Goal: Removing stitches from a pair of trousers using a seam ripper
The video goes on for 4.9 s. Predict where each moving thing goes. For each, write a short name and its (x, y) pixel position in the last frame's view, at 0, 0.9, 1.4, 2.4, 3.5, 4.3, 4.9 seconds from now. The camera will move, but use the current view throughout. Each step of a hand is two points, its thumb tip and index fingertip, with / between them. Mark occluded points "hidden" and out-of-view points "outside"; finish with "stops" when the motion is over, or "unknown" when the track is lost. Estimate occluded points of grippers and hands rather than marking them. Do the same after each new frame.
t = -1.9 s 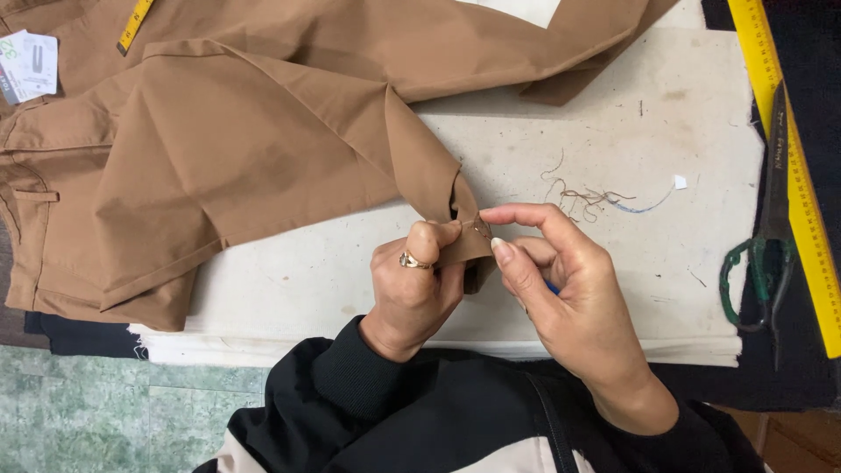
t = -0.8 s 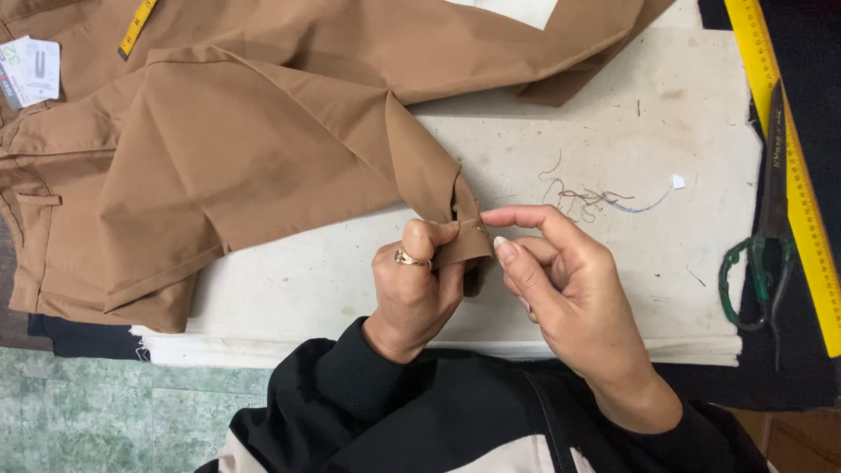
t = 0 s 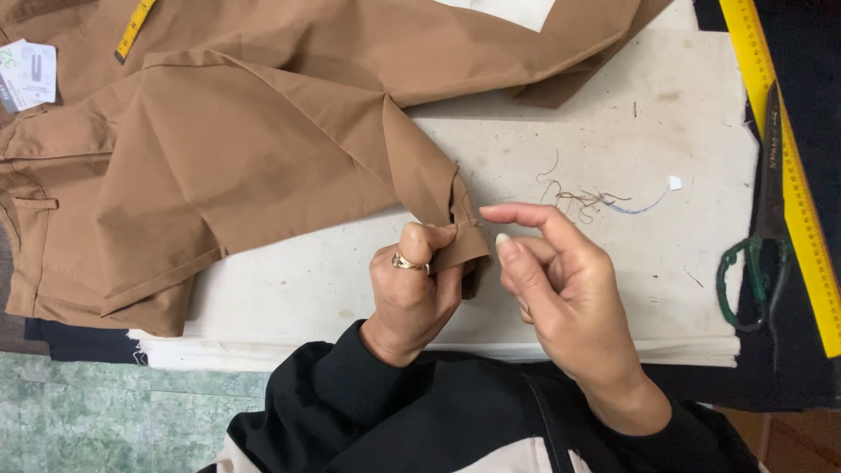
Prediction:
brown trousers: (250, 138) (248, 140) (288, 122) (256, 137) (262, 138) (300, 135) (258, 148)
large green-handled scissors: (769, 223) (769, 223) (769, 223) (751, 220) (596, 259) (754, 205) (754, 217)
left hand: (450, 247)/(442, 241) (445, 252)/(453, 245) (465, 245)/(470, 238) (497, 237)/(464, 188) (457, 181)/(424, 209) (580, 196)/(579, 195) (518, 168)/(512, 165)
right hand: (504, 245)/(485, 218) (659, 144)/(640, 147) (668, 240)/(676, 224) (708, 256)/(733, 235) (599, 295)/(638, 265) (731, 255)/(774, 215) (620, 244)/(613, 232)

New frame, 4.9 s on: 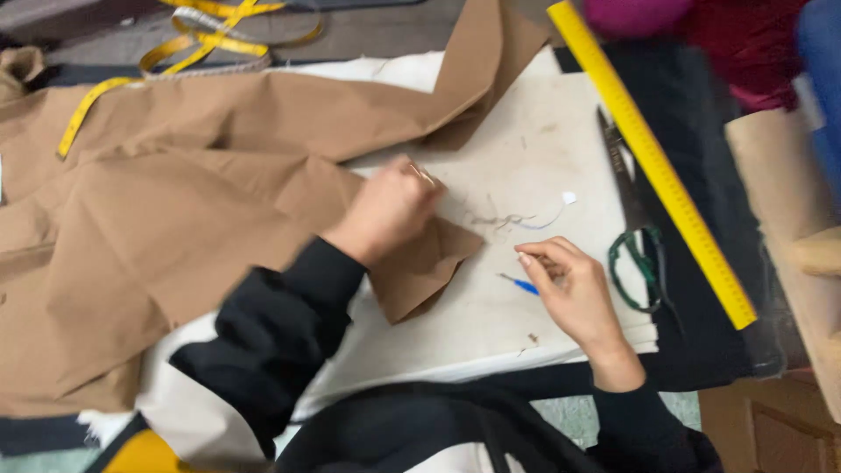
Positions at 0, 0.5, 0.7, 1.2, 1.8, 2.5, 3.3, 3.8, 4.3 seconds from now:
blue seam ripper: (523, 285) (523, 285) (523, 285) (527, 284) (531, 284) (466, 265) (446, 215) (444, 301) (448, 297)
left hand: (432, 203)/(427, 201) (338, 204)/(349, 189) (327, 217)/(321, 207) (456, 336)/(424, 290) (429, 281)/(428, 265) (372, 279)/(386, 283) (362, 278)/(374, 294) (376, 284)/(396, 297) (379, 285)/(372, 320)
right hand: (524, 257)/(517, 248) (473, 270)/(480, 222) (465, 233)/(463, 227) (433, 218)/(432, 216) (524, 288)/(531, 274) (434, 260)/(426, 245) (426, 206)/(420, 194) (426, 294)/(407, 270) (425, 284)/(408, 262)

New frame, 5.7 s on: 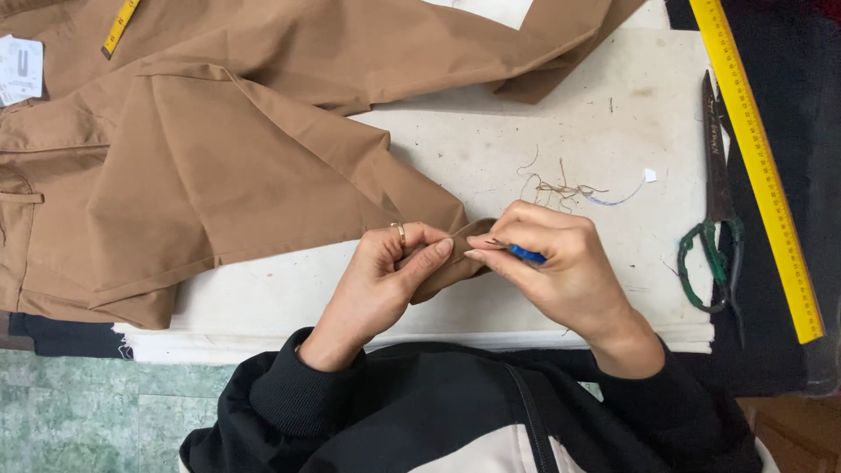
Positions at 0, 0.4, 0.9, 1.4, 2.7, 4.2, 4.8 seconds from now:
blue seam ripper: (522, 252) (542, 247) (600, 207) (567, 257) hidden (521, 235) (586, 218)
left hand: (450, 244)/(464, 263) (443, 240)/(449, 261) (370, 205)/(384, 216) (406, 218)/(407, 213) (414, 225)/(415, 267) (413, 235)/(422, 266) (385, 241)/(387, 263)
right hand: (474, 250)/(479, 251) (497, 257)/(508, 257) (571, 197)/(570, 197) (561, 251)/(551, 219) (550, 234)/(519, 231) (476, 235)/(484, 236) (547, 206)/(546, 219)

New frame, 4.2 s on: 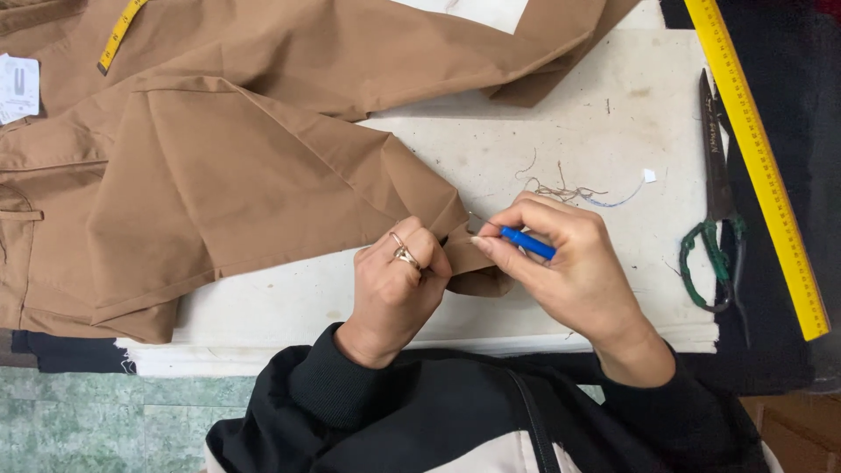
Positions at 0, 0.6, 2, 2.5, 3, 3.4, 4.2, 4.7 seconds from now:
blue seam ripper: (522, 239) (587, 220) (518, 284) (513, 280) (505, 283) (504, 282) (520, 251) (529, 235)
left hand: (413, 242)/(423, 273) (385, 249)/(388, 271) (438, 232)/(436, 268) (439, 232)/(432, 268) (449, 235)/(438, 264) (456, 235)/(442, 264) (465, 239)/(450, 281) (482, 269)/(459, 298)
right hand: (476, 241)/(484, 241) (547, 209)/(547, 222) (482, 264)/(469, 233) (478, 261)/(469, 233) (468, 264)/(465, 227) (468, 258)/(459, 225) (488, 229)/(464, 229) (533, 202)/(519, 219)

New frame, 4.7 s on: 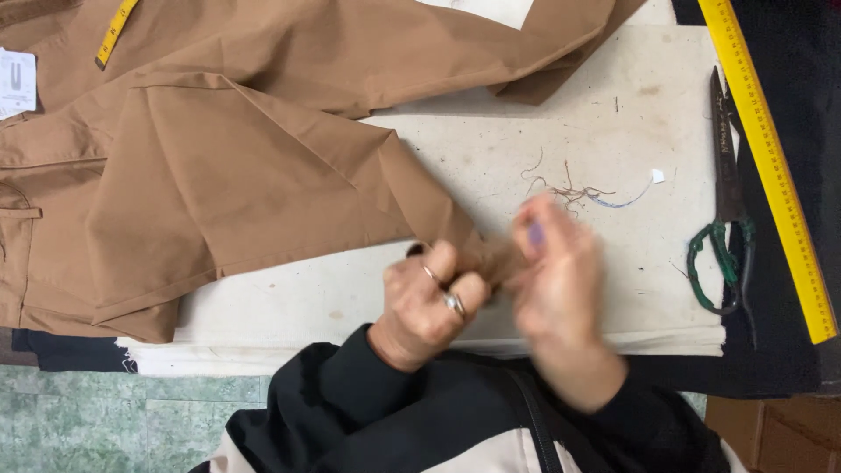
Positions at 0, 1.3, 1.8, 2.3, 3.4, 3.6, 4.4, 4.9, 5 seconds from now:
brown trousers: (242, 151) (241, 159) (236, 164) stops
blue seam ripper: (535, 234) (555, 245) (567, 239) (526, 248) (614, 227) (624, 220) (591, 281) (543, 291) (545, 292)
left hand: (488, 269)/(463, 298) (455, 245)/(459, 271) (451, 249)/(440, 282) (450, 256)/(442, 284) (447, 248)/(446, 246) (447, 249)/(448, 245) (447, 226)/(407, 279) (449, 222)/(421, 284) (449, 223)/(421, 285)
right hand: (539, 201)/(525, 217) (508, 244)/(516, 250) (519, 245)/(517, 230) (487, 255)/(488, 258) (584, 219)/(580, 228) (589, 209)/(587, 219) (545, 245)/(509, 227) (503, 273)/(482, 244) (503, 274)/(482, 245)

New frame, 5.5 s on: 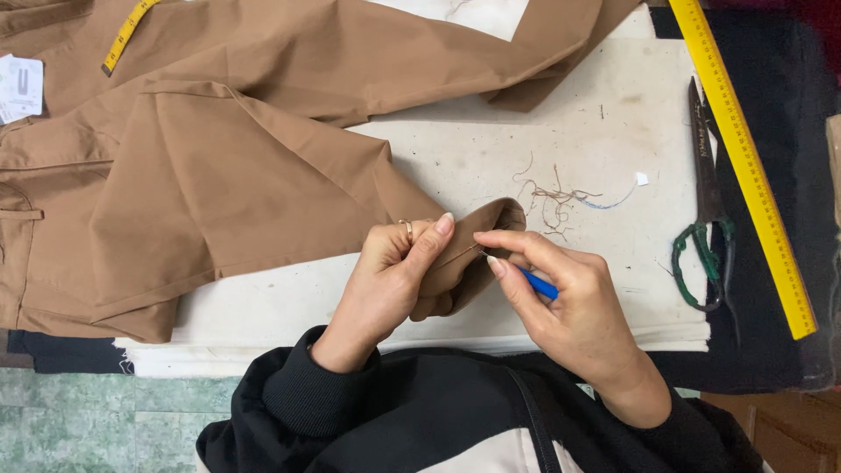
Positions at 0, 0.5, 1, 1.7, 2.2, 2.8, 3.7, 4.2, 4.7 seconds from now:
brown trousers: (247, 158) (243, 156) (239, 153) (223, 138) (228, 146) (229, 157) (249, 149) stops
blue seam ripper: (534, 280) (533, 263) (532, 246) (569, 200) (530, 240) (575, 235) (542, 265) (538, 265) (549, 263)
left hand: (449, 217)/(426, 274) (449, 215)/(423, 276) (447, 223)/(408, 267) (373, 208)/(380, 240) (431, 211)/(415, 232) (438, 232)/(436, 255) (453, 236)/(448, 266) (440, 245)/(435, 281) (438, 246)/(435, 282)
right hand: (495, 268)/(478, 241) (555, 206)/(536, 194) (487, 246)/(496, 249) (548, 196)/(553, 203) (476, 254)/(477, 223) (539, 212)/(508, 190) (498, 243)/(486, 222) (496, 253)/(482, 240) (499, 246)/(481, 241)

